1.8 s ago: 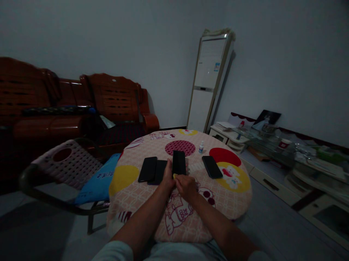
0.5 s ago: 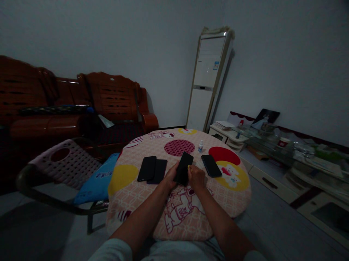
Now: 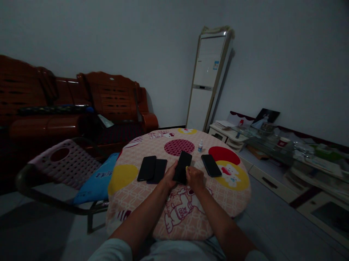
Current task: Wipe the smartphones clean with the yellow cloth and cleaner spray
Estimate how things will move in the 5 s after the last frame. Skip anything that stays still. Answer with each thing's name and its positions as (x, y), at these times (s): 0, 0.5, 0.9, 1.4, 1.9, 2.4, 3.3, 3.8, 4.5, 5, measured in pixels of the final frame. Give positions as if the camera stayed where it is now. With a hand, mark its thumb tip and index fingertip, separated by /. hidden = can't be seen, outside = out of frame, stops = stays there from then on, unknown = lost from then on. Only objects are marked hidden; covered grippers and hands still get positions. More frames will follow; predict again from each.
teal-backed smartphone: (183, 167) (183, 165) (183, 165) (184, 166) (184, 168) (188, 176) (186, 172) (181, 165) (183, 169) (185, 171)
yellow cloth: (187, 168) (191, 165) (193, 168) (194, 168) (188, 171) (189, 169) (192, 166) (180, 175) (191, 169) (186, 168)
left hand: (179, 161)/(186, 164) (176, 160)/(185, 161) (176, 159)/(187, 160) (183, 163)/(185, 158) (183, 162)/(185, 162) (183, 161)/(192, 169) (183, 164)/(188, 166) (178, 161)/(182, 161) (185, 164)/(187, 163) (188, 165)/(189, 166)
right hand: (188, 169)/(187, 172) (195, 164)/(192, 162) (197, 164)/(195, 162) (197, 164)/(195, 162) (188, 171)/(185, 171) (186, 170)/(184, 170) (194, 166)/(192, 166) (180, 176)/(178, 176) (193, 167)/(190, 165) (189, 170)/(185, 166)

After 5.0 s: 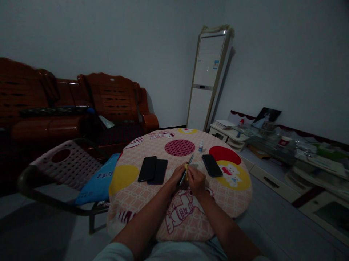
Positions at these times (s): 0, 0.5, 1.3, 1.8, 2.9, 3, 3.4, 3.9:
yellow cloth: (187, 169) (196, 164) (176, 177) (194, 166) (196, 170) stops
left hand: (188, 165)/(190, 167) (193, 169)/(194, 166) (184, 162)/(184, 166) (191, 168)/(193, 169) (184, 165)/(194, 171) (184, 165)/(194, 169) (187, 169)/(195, 175) (187, 169)/(194, 175)
right hand: (189, 171)/(186, 167) (199, 165)/(197, 159) (180, 182)/(175, 176) (197, 167)/(193, 160) (198, 164)/(194, 164) stops

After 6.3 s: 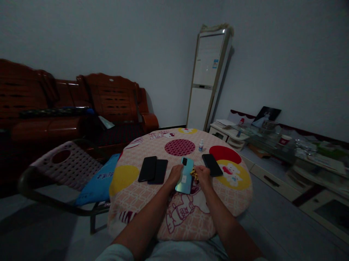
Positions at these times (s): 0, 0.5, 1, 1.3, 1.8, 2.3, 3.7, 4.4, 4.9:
teal-backed smartphone: (185, 176) (184, 174) (174, 166) (172, 166) (173, 167) (174, 167) (183, 181) stops
yellow cloth: (194, 174) (194, 174) (185, 177) (181, 179) (180, 180) (183, 181) (192, 170) (186, 174) (191, 168)
left hand: (182, 166)/(183, 170) (181, 165)/(182, 168) (166, 161)/(173, 161) (165, 161)/(174, 159) (166, 162)/(175, 160) (168, 160)/(179, 159) (184, 164)/(195, 172) stops
right hand: (194, 167)/(193, 169) (194, 167)/(193, 167) (186, 172)/(186, 172) (182, 175)/(181, 174) (181, 179)/(178, 176) (183, 177)/(180, 175) (194, 168)/(192, 164) (188, 172)/(184, 171) (195, 166)/(191, 165)

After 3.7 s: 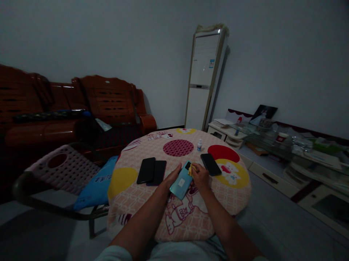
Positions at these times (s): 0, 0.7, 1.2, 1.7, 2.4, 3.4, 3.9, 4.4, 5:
right hand: (193, 168)/(190, 164) (187, 172)/(183, 171) (194, 166)/(189, 165) (194, 166)/(190, 165) (191, 167)/(187, 165) (190, 173)/(186, 173) (194, 169)/(190, 168) (192, 172)/(188, 172) (192, 170)/(187, 169)

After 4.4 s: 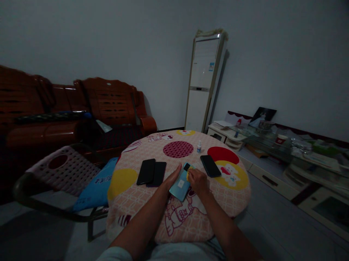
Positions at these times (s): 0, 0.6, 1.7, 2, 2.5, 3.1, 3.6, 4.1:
teal-backed smartphone: (182, 182) (183, 184) (179, 174) (179, 173) (181, 174) (181, 174) (180, 172) (177, 172)
yellow cloth: (189, 175) (187, 174) (181, 180) (179, 180) (178, 180) (178, 180) (177, 181) (176, 188)
left hand: (181, 163)/(190, 176) (184, 165)/(189, 176) (173, 161)/(186, 166) (172, 161)/(185, 164) (175, 162)/(188, 166) (175, 162)/(188, 166) (173, 162)/(186, 164) (171, 162)/(183, 163)
right hand: (191, 173)/(187, 174) (191, 172)/(187, 170) (184, 178)/(180, 178) (181, 180)/(177, 180) (180, 180)/(176, 179) (180, 178)/(176, 178) (180, 179)/(176, 179) (179, 185)/(175, 185)

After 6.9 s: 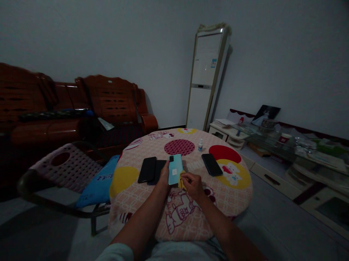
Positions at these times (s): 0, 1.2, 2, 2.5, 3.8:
teal-backed smartphone: (176, 169) (182, 173) stops
yellow cloth: (182, 182) (185, 175) (186, 177) (186, 176) (185, 172)
left hand: (170, 161)/(180, 162) (185, 165)/(186, 166) (185, 165)/(186, 166) (186, 166)/(186, 164) (182, 160)/(186, 168)
right hand: (183, 179)/(179, 179) (186, 174)/(181, 170) stops

